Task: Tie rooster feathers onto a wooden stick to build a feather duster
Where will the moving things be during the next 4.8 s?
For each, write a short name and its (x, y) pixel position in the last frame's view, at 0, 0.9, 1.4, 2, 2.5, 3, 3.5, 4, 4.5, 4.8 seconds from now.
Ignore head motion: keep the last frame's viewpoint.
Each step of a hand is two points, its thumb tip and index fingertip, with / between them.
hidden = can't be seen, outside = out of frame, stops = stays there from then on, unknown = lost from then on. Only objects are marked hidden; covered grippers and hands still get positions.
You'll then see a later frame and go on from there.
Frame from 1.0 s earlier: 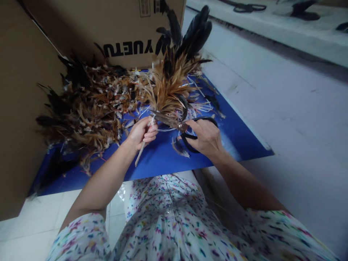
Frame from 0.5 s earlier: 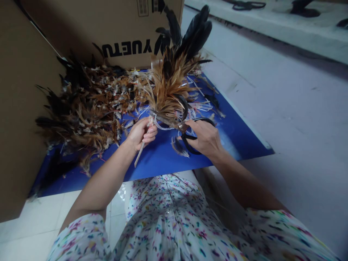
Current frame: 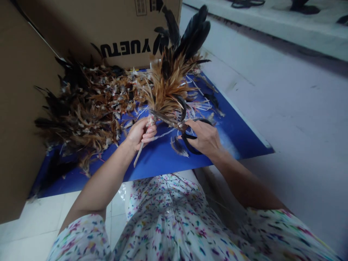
feather duster on a wooden stick: (169, 81) (134, 74) (136, 65) (150, 63) (162, 64) (161, 62) (161, 66) (186, 54) (188, 54) (183, 57)
large black-handled scissors: (188, 129) (207, 127) (211, 128) (220, 130) stops
left hand: (153, 118)/(150, 124) (140, 106)/(144, 110) (145, 108)/(140, 116) (152, 120)/(147, 113) (161, 121)/(163, 123) (164, 124)/(161, 126) (168, 127)/(161, 128) (166, 128)/(165, 136) (147, 121)/(149, 117) (101, 118)/(102, 118)
right hand: (183, 133)/(184, 124) (211, 133)/(203, 123) unknown

